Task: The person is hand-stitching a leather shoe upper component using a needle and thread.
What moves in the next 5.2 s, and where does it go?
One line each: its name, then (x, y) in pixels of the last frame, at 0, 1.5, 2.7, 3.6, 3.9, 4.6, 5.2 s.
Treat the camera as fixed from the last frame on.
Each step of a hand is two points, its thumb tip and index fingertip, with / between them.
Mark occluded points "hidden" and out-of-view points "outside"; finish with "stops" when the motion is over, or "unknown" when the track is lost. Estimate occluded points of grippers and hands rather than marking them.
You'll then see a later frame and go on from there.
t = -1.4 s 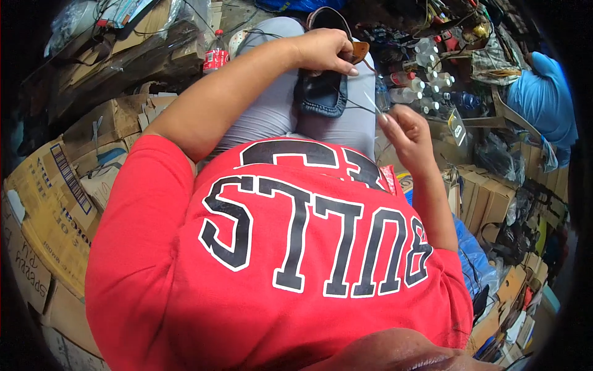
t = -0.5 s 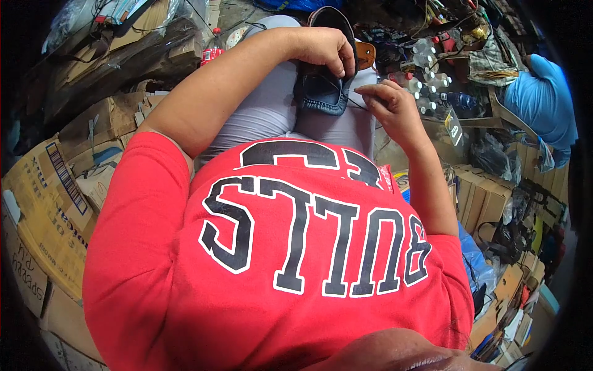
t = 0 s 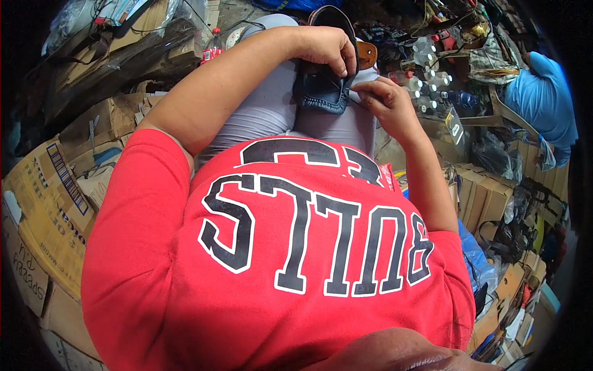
steel sewing needle: (349, 88) (337, 87) (345, 89) stops
black stitching thread: (358, 103) (268, 34) (260, 34) stops
left hand: (342, 77)/(349, 75) (286, 97)/(294, 91) (313, 81)/(325, 81) stops
right hand: (364, 97)/(357, 88) (355, 112)/(346, 94) (375, 103)/(354, 90) stops

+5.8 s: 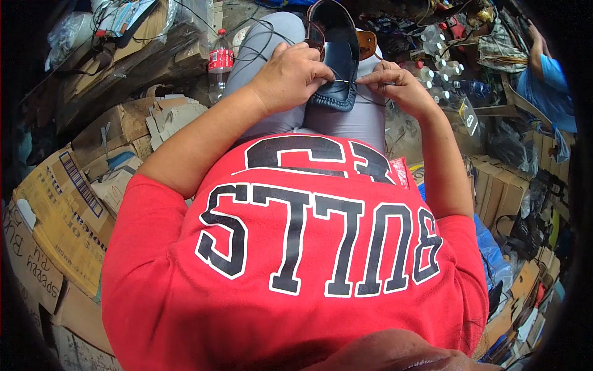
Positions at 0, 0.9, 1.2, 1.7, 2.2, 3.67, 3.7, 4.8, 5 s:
steel sewing needle: (340, 80) (343, 78) (343, 78) hidden hidden hidden hidden (460, 153) (424, 112)
black stitching thread: (259, 32) (260, 32) (260, 33) (264, 36) (266, 35) (348, 83) (348, 83) (282, 71) (276, 72)
left hand: (320, 82)/(329, 79) (326, 72)/(335, 74) (328, 79)/(336, 76) (336, 83)/(337, 72) (337, 84)/(332, 75) (311, 81)/(318, 77) (303, 82)/(310, 77) unknown
right hand: (377, 92)/(360, 83) (375, 92)/(356, 80) (368, 93)/(354, 80) (361, 87)/(352, 70) (351, 84)/(354, 78) (372, 88)/(370, 84) (374, 89)/(373, 85) (460, 153)/(465, 154) (427, 121)/(426, 114)

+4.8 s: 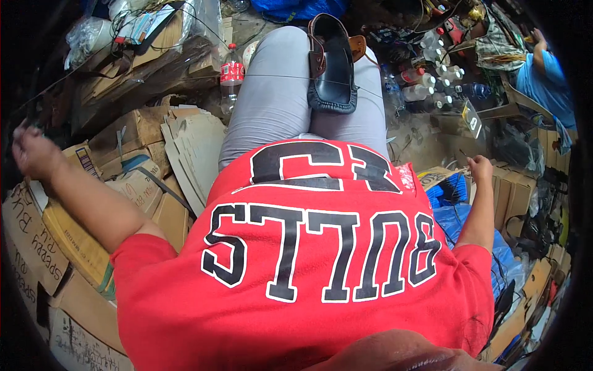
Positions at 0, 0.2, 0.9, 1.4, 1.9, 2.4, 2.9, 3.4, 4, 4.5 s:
steel sewing needle: (464, 154) (425, 115) (358, 82) (351, 86) (347, 87) (355, 85) (409, 108) (405, 119) hidden hidden
black stitching thread: (287, 77) (283, 81) (290, 86) (289, 87) (288, 86) (262, 62) (285, 55) (283, 49) (361, 90) (361, 99)
left hand: (28, 116)/(33, 109) (217, 36)/(214, 21) (343, 81)/(340, 66) (341, 84)/(345, 79) (333, 86)/(345, 82) (329, 83)/(337, 62) (258, 27)/(263, 45) (234, 23)/(234, 46) (352, 71)/(341, 45) (354, 76)/(348, 53)
right hand: (463, 154)/(469, 154) (429, 124)/(428, 117) (370, 85)/(364, 80) (363, 89)/(358, 84) (367, 91)/(355, 90) (370, 88)/(366, 88) (421, 107)/(415, 107) (410, 119)/(405, 126) (364, 82)/(370, 85) (375, 108)/(389, 112)

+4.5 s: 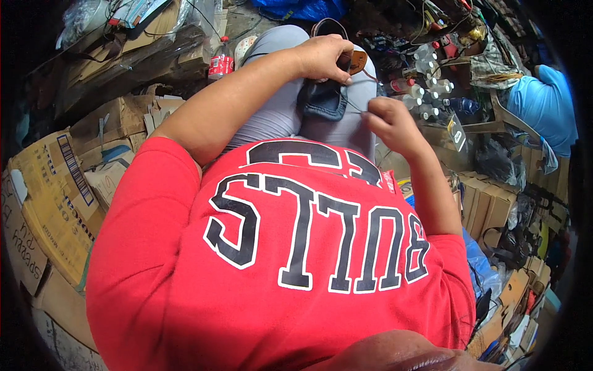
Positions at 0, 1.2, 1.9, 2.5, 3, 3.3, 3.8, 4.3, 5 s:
black stitching thread: (354, 107) (359, 111) (360, 113) (362, 114) (361, 113) (360, 113) (357, 110) (355, 108) (328, 85)
left hand: (348, 82)/(345, 59) (341, 82)/(345, 78) (342, 82)/(348, 79) (342, 82)/(346, 79) (341, 82)/(345, 79) (342, 82)/(345, 79) (338, 88)/(345, 82) (342, 85)/(346, 81) (328, 64)/(342, 58)
right hand: (367, 117)/(380, 122) (370, 105)/(361, 96) (369, 104)/(359, 95) (368, 104)/(359, 96) (364, 103)/(357, 96) (365, 103)/(357, 95) (359, 104)/(349, 93) (361, 104)/(351, 93) (351, 101)/(350, 92)

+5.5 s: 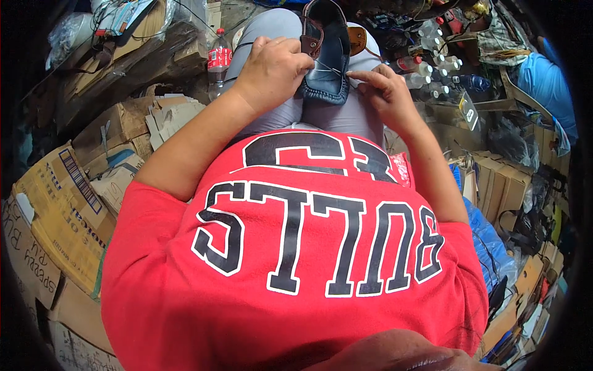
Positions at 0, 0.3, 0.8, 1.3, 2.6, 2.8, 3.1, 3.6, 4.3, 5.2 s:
steel sewing needle: (318, 64) (332, 71) (337, 72) (338, 72) (334, 71) (329, 73) (331, 76) (335, 67) (324, 64) (331, 70)
black stitching thread: (324, 68) (248, 45) (252, 43) (253, 42) (260, 36) (259, 38) (264, 38) (257, 35) (251, 37) (252, 37)
left hand: (303, 67)/(317, 63) (311, 69)/(321, 69) (315, 70)/(327, 69) (314, 72)/(329, 71) (323, 76)/(327, 68) (314, 77)/(318, 69) (321, 85)/(321, 74) (325, 71)/(325, 68) (307, 67)/(312, 62) (313, 74)/(318, 71)
right hand: (364, 90)/(353, 76) (373, 83)/(356, 75) (377, 82)/(354, 74) (376, 83)/(354, 73) (357, 81)/(349, 66) (359, 84)/(351, 71) (360, 86)/(352, 73) (357, 76)/(349, 67) (362, 81)/(352, 71) (364, 77)/(352, 72)

